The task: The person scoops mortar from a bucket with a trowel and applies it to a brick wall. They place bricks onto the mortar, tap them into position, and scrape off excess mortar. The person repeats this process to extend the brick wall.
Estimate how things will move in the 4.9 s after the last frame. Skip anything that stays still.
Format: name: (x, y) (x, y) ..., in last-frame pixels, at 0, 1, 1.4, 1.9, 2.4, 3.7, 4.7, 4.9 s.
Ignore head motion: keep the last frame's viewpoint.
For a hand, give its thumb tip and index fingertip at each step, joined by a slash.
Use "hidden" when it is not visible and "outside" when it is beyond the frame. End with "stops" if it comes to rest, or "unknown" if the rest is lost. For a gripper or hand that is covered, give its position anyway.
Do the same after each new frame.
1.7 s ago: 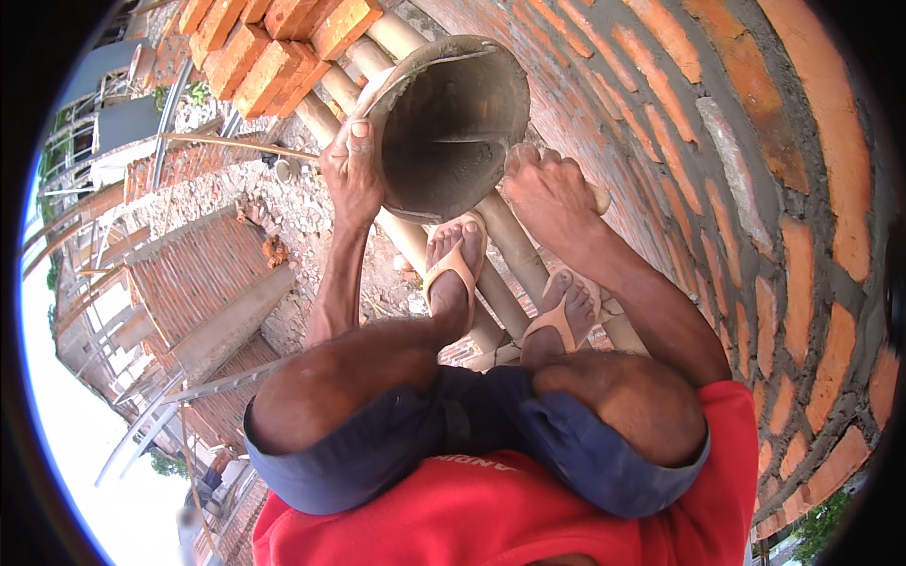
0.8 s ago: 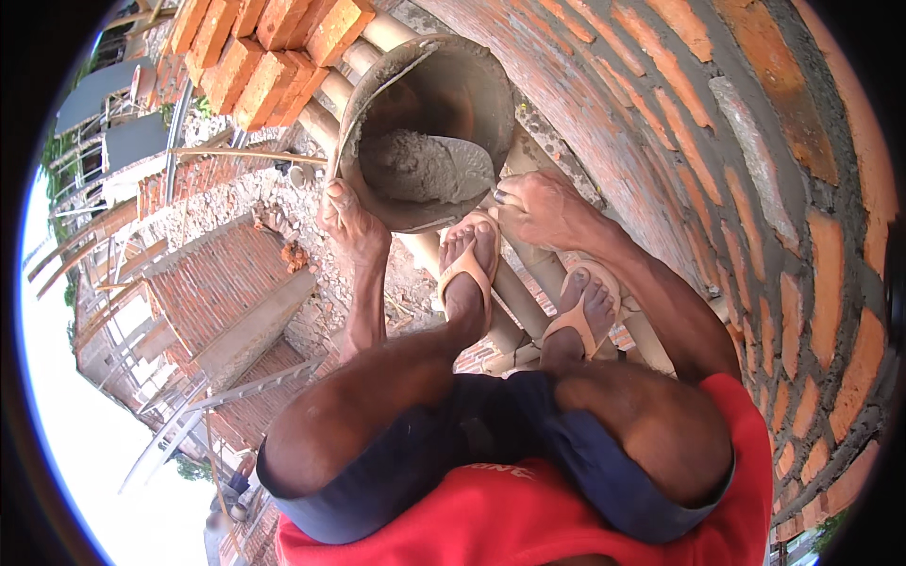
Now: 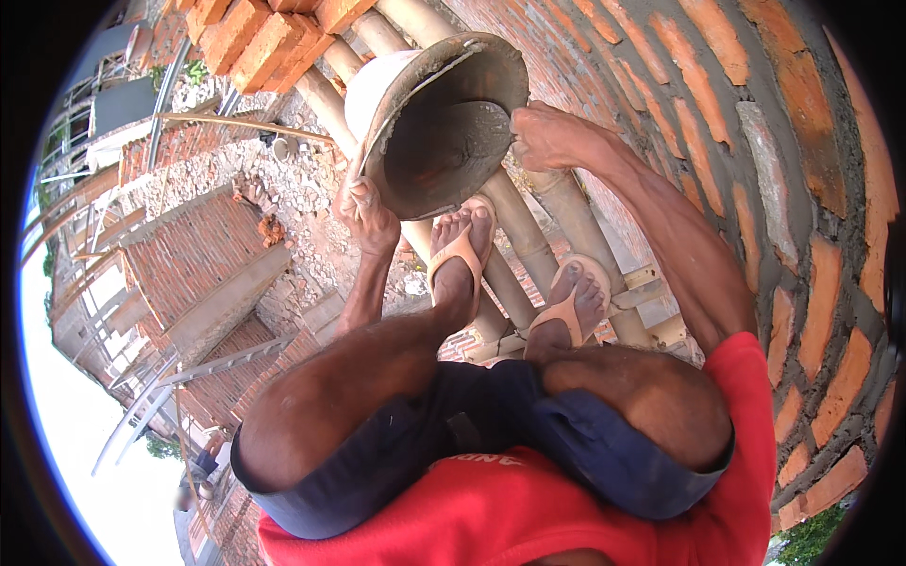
mortar bucket: (436, 125) (246, 277) (290, 239) hidden hidden hidden hidden hidden
steel trowel with wooden handle: (474, 134) (560, 129) (583, 121) hidden hidden (814, 497) (818, 503) (843, 479)
left hand: (364, 181)/(367, 151) (249, 324)/(257, 316) (204, 199)/(204, 186) (69, 221)/(131, 175) unknown
right hand: (530, 152)/(533, 147) (599, 206)/(595, 205) (625, 231)/(640, 243) unknown

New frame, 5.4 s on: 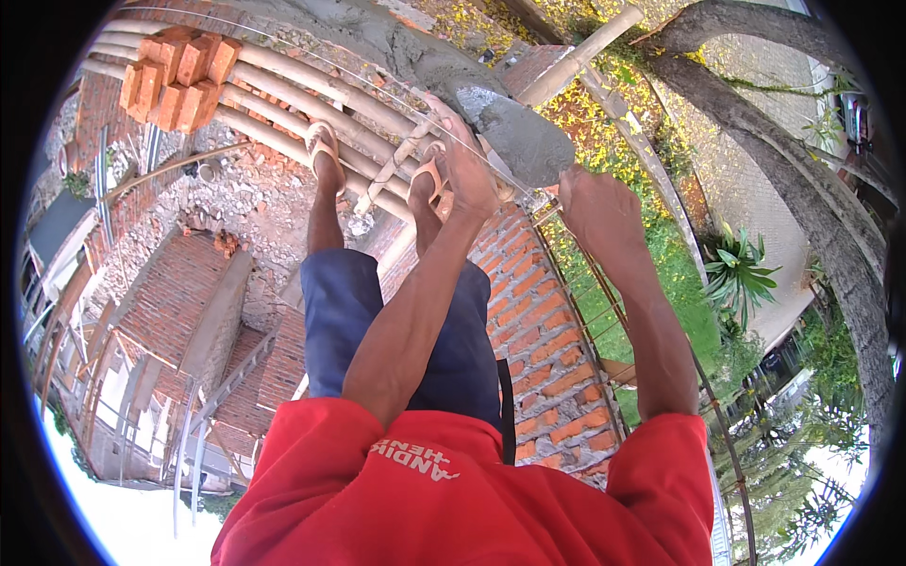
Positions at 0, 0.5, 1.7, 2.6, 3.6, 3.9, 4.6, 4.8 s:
steel trowel with wooden handle: (521, 139) (556, 166) (422, 5) (581, 201) (575, 161) (610, 140) (288, 116) (238, 102)
left hand: (445, 112)/(444, 92) (459, 125)/(471, 109) (273, 380)/(280, 375) (294, 351)/(300, 340) (266, 345)/(271, 333) (256, 359)/(264, 346) (160, 209)/(166, 212) (155, 124)/(142, 133)
right hand: (570, 182)/(579, 190) (594, 209)/(604, 211) (480, 23)/(499, 55) (605, 235)/(615, 237) (607, 188)/(612, 184) (620, 212)/(635, 198) (282, 150)/(315, 151) (227, 178)/(243, 182)

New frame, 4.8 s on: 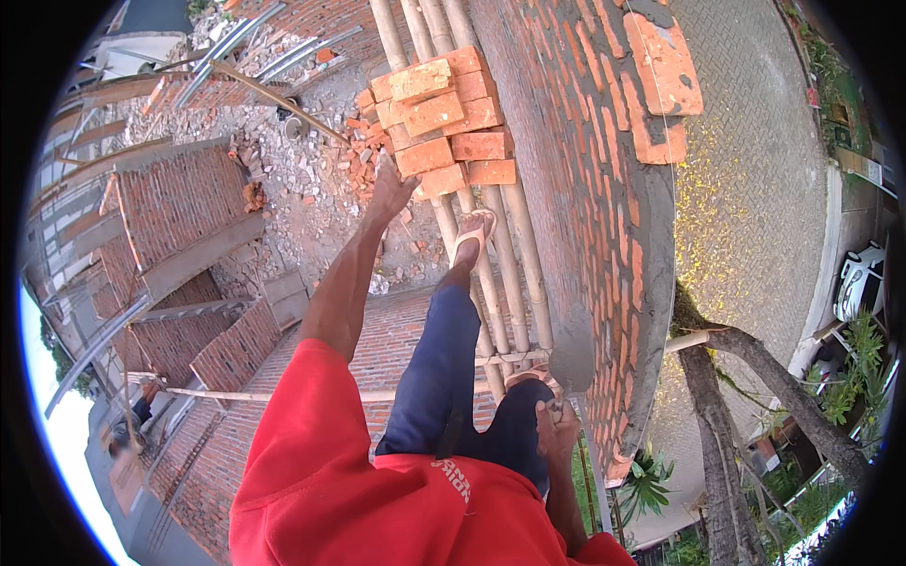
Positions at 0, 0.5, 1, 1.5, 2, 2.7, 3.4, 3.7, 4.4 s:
steel trowel with wooden handle: (571, 354) (543, 361) (541, 353) (571, 214) (645, 305) (705, 189) (696, 184) (751, 276) (725, 376)
reddish brick with gray smear: (420, 79) (429, 78) (433, 85) (436, 200) (565, 368) (666, 206) (662, 203) (665, 224) (665, 224)
orange clay brick: hidden hidden (403, 102) (401, 201) (501, 368) (487, 392) (489, 398) (504, 398) (661, 447)
left hand: (421, 178)/(388, 151) (420, 99)/(421, 76) (425, 109)/(417, 78) (387, 209)/(407, 187) (464, 363)/(512, 334) (460, 389)/(483, 380) (463, 397)/(485, 385) (481, 402)/(496, 383) (658, 427)/(671, 386)
right hand: (542, 406)/(546, 414) (512, 398)/(513, 407) (507, 394)/(511, 403) (499, 298)/(520, 291) (572, 428)/(605, 392) (646, 238)/(672, 235) (647, 234)/(672, 230) (667, 330)/(686, 326) (650, 469)/(662, 421)

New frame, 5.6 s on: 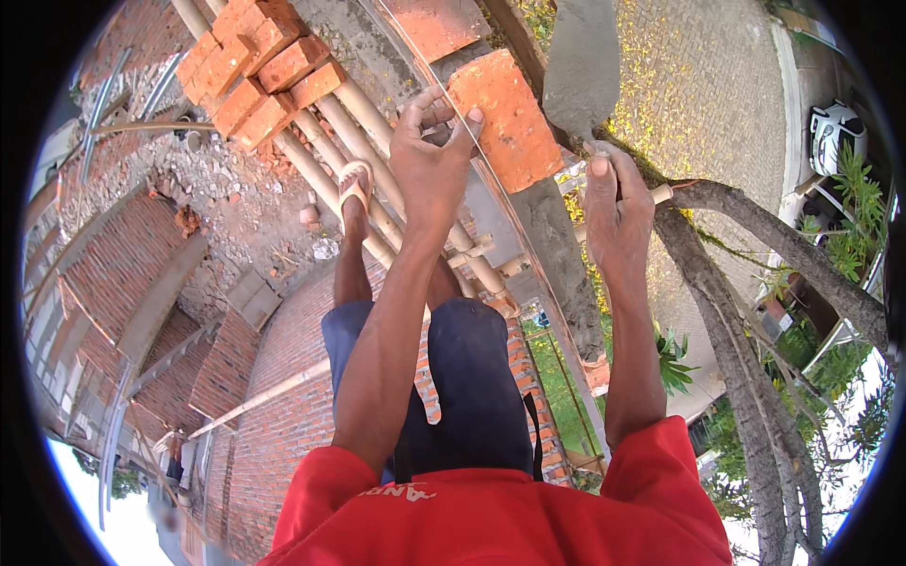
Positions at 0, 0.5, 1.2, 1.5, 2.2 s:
steel trowel with wooden handle: (582, 74) (511, 84) (534, 150) (527, 149) outside
reddish brick with gray smear: (436, 20) (436, 20) (436, 20) (436, 20) (407, 0)
orange clay brick: (504, 120) (505, 114) (523, 120) (514, 117) (505, 137)
left hand: (476, 114)/(446, 97) (461, 109)/(437, 91) (461, 113)/(428, 85) (460, 117)/(429, 87) outside
right hand: (580, 157)/(587, 150) (554, 163)/(535, 156) (564, 242)/(545, 232) (557, 236)/(537, 233) (469, 23)/(455, 49)

